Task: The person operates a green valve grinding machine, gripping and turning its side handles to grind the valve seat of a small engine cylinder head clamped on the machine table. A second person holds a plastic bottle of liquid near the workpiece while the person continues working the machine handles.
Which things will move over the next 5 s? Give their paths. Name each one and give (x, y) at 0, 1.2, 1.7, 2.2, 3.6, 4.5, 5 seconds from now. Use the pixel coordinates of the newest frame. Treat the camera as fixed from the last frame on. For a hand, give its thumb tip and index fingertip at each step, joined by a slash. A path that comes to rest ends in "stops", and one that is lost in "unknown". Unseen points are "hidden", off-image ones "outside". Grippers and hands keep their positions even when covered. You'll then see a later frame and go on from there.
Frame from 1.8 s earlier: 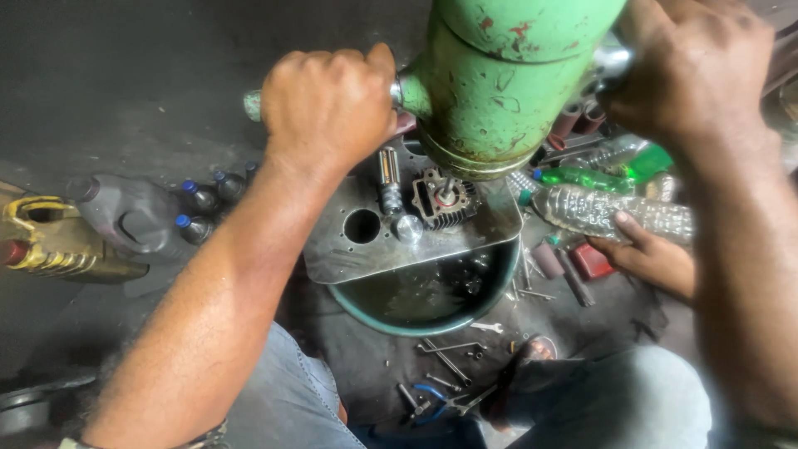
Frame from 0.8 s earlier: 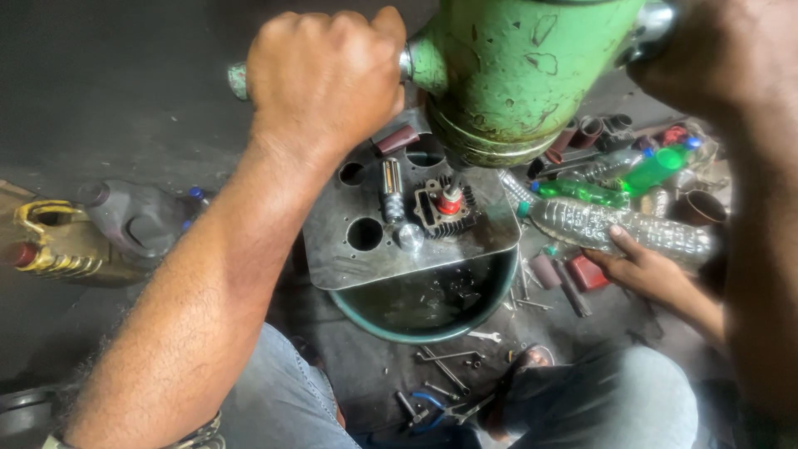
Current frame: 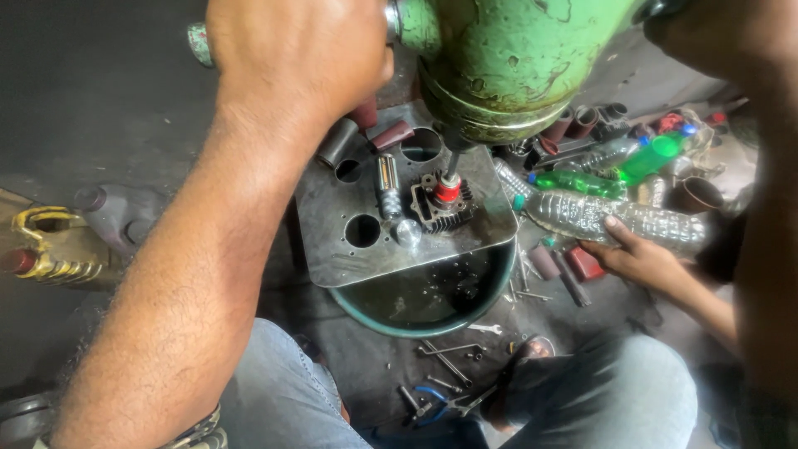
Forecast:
green two-handled grinding machine: (514, 31) (500, 34) (499, 36) (505, 47) (497, 64) (490, 55) (503, 45)
left hand: (366, 44)/(349, 35) (355, 40)/(340, 35) (344, 31)/(356, 26) (346, 39)/(360, 31) (372, 83)/(355, 78) (342, 59)/(345, 54) (345, 47)/(351, 38)
right hand: (652, 8)/outside (675, 201)/(662, 186) unknown

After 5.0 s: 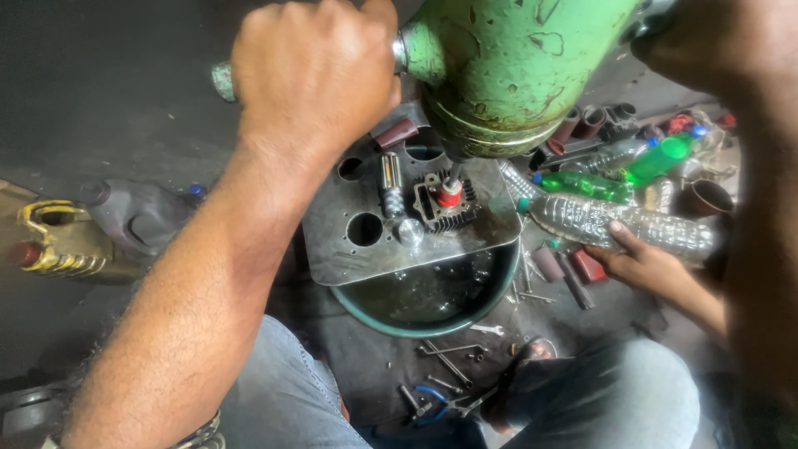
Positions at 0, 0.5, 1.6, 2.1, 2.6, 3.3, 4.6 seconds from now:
green two-handled grinding machine: (515, 44) (521, 31) (517, 39) (522, 46) (521, 53) (510, 61) (507, 51)
left hand: (354, 45)/(360, 36) (365, 40)/(365, 21) (357, 48)/(344, 34) (362, 35)/(371, 36) (349, 44)/(358, 45) (346, 68)/(358, 71) (355, 55)/(355, 36)
right hand: (630, 24)/(652, 14) (656, 12)/(656, 0) (656, 222)/(636, 208) unknown

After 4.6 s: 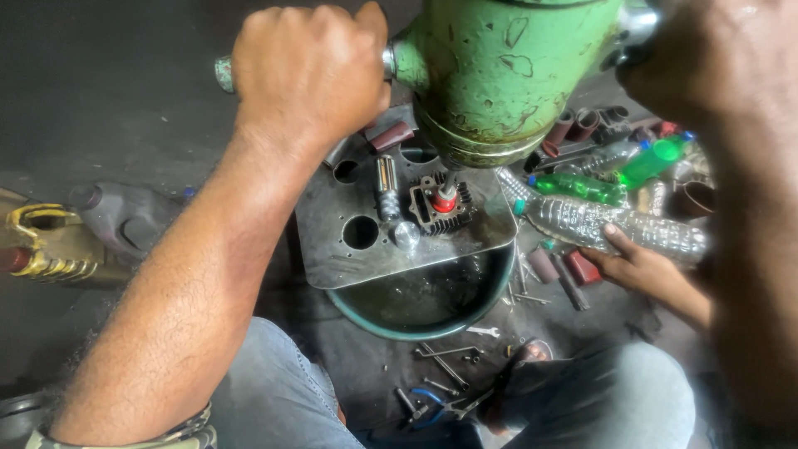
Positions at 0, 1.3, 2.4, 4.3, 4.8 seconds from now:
green two-handled grinding machine: (501, 52) (528, 41) (513, 62) (501, 58) (511, 45)
left hand: (351, 57)/(351, 39) (363, 45)/(349, 31) (340, 53)/(353, 40) (350, 69)/(346, 59) (358, 61)/(354, 32)
right hand: (643, 53)/(660, 20) (664, 27)/(658, 27) (633, 52)/(641, 57) (638, 50)/(657, 4) (641, 34)/(661, 24)

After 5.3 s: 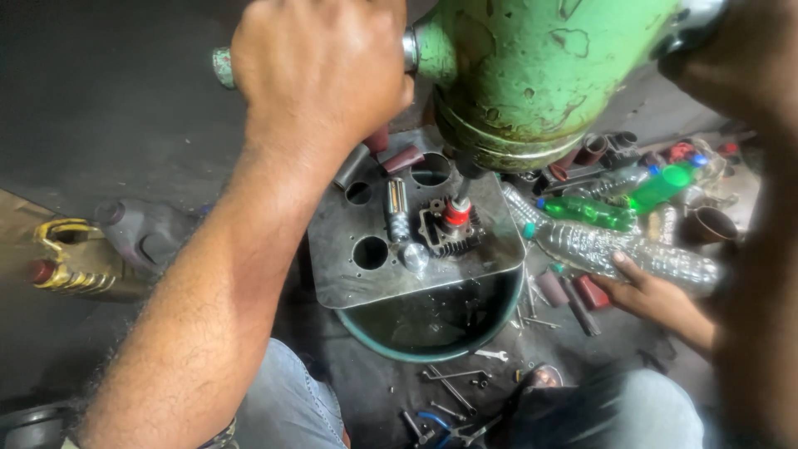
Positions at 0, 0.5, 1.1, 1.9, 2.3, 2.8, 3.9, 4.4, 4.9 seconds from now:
green two-handled grinding machine: (539, 52) (533, 59) (530, 69) (531, 93) (523, 93) (527, 79) (535, 60) (533, 71) (519, 74)
left hand: (379, 52)/(371, 28) (372, 71)/(363, 59) (366, 88)/(363, 88) (387, 125)/(374, 118) (399, 136)/(377, 122) (373, 104)/(366, 101) (382, 93)/(369, 71) (371, 98)/(363, 87) (362, 107)/(354, 103)
right hand: (670, 45)/(670, 43) (659, 68)/outside (661, 66)/(687, 44) (652, 90)/(660, 82) (642, 77)/(647, 90) (650, 70)/(656, 49) (647, 44)/(668, 13) (646, 70)/(681, 51) (660, 70)/(664, 72)

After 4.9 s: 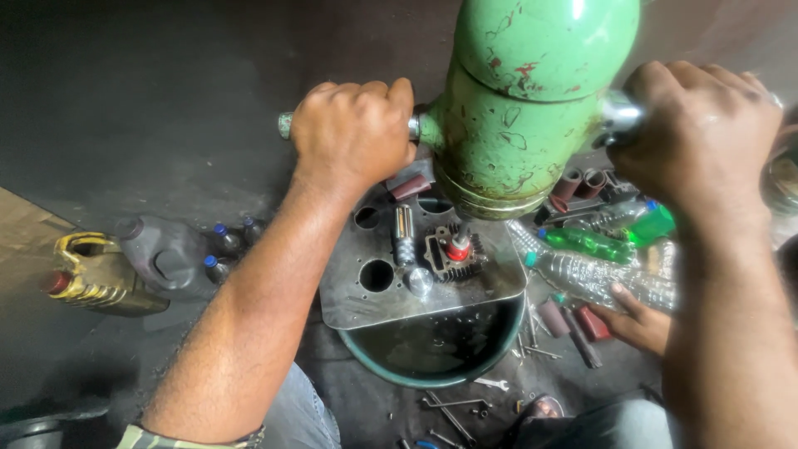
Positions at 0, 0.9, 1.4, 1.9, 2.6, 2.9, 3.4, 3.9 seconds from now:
green two-handled grinding machine: (524, 102) (523, 129) (532, 123) (529, 104) (539, 101) (539, 103) (539, 103) (523, 93)
left hand: (388, 125)/(383, 121) (414, 159)/(396, 153) (407, 156)/(409, 159) (398, 124)/(395, 114) (400, 118)/(404, 128) (403, 118)/(407, 131) (408, 121)/(410, 132) unknown
right hand: (645, 104)/(647, 105) (628, 128)/(627, 121) (601, 126)/(618, 107) (626, 94)/(642, 81) (610, 91)/(642, 68) (609, 90)/(638, 70) (595, 114)/(602, 63) (632, 196)/(663, 121)

